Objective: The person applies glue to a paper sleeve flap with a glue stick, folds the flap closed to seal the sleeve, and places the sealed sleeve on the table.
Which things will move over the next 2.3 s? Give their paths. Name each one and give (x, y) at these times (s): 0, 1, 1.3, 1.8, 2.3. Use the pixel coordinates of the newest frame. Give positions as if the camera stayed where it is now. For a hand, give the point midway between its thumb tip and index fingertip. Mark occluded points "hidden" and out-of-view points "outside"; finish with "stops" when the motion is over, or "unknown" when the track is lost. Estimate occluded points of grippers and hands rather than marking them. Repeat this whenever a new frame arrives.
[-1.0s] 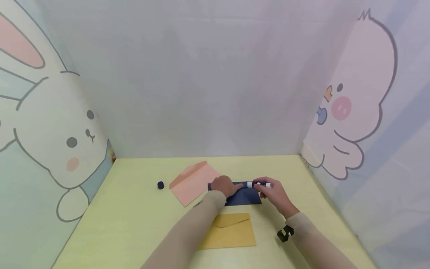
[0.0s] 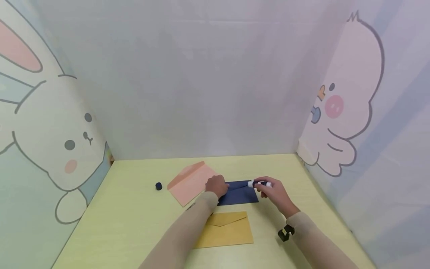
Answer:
pink envelope: (191, 184) (191, 184) (196, 184) (195, 182) (204, 179)
left hand: (227, 190) (225, 183) (184, 174) (173, 183) (183, 176)
right hand: (256, 185) (255, 183) (253, 183) (250, 183) (247, 183)

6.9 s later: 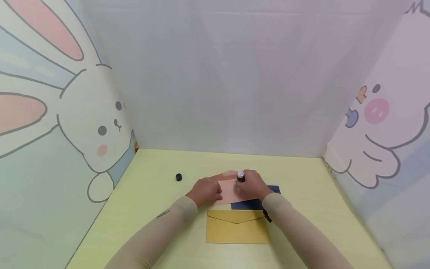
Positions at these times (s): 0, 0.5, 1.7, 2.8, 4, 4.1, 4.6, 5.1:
glue stick: (241, 178) (242, 178) (228, 179) (241, 177) (269, 173) stops
left hand: (221, 199) (221, 199) (221, 199) (221, 200) (233, 192) (233, 194) (233, 182) (234, 187)
right hand: (239, 185) (241, 185) (225, 185) (239, 184) (264, 174) stops

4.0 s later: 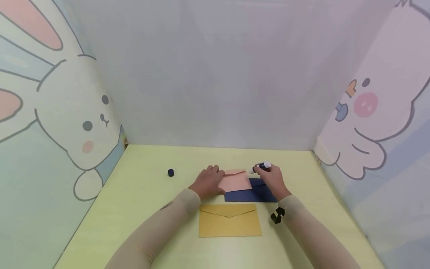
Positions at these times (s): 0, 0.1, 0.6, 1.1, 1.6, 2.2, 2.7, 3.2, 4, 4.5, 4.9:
left hand: (225, 187) (225, 188) (225, 176) (226, 182) (220, 179) (216, 178) (224, 181) (225, 181) (217, 182) (224, 180) (223, 181)

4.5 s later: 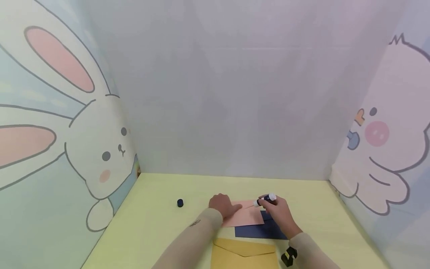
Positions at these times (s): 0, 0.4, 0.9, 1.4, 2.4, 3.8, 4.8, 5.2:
glue stick: (265, 200) (265, 201) (264, 201) (262, 202) (264, 203) (264, 202) (243, 195) (242, 196)
left hand: (234, 212) (234, 213) (227, 212) (227, 212) (228, 210) (225, 210) (247, 209) (246, 211)
right hand: (260, 202) (260, 202) (259, 203) (258, 203) (260, 204) (259, 203) (242, 195) (241, 196)

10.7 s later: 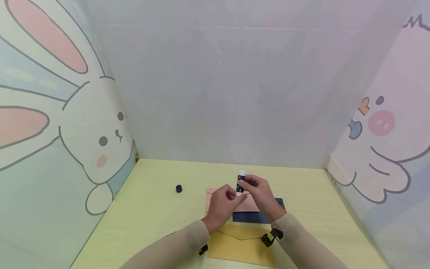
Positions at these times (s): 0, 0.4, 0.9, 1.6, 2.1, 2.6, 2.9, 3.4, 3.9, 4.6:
left hand: (243, 199) (244, 199) (242, 200) (243, 198) (241, 200) (243, 199) (242, 198) (241, 201) (242, 200) (208, 183)

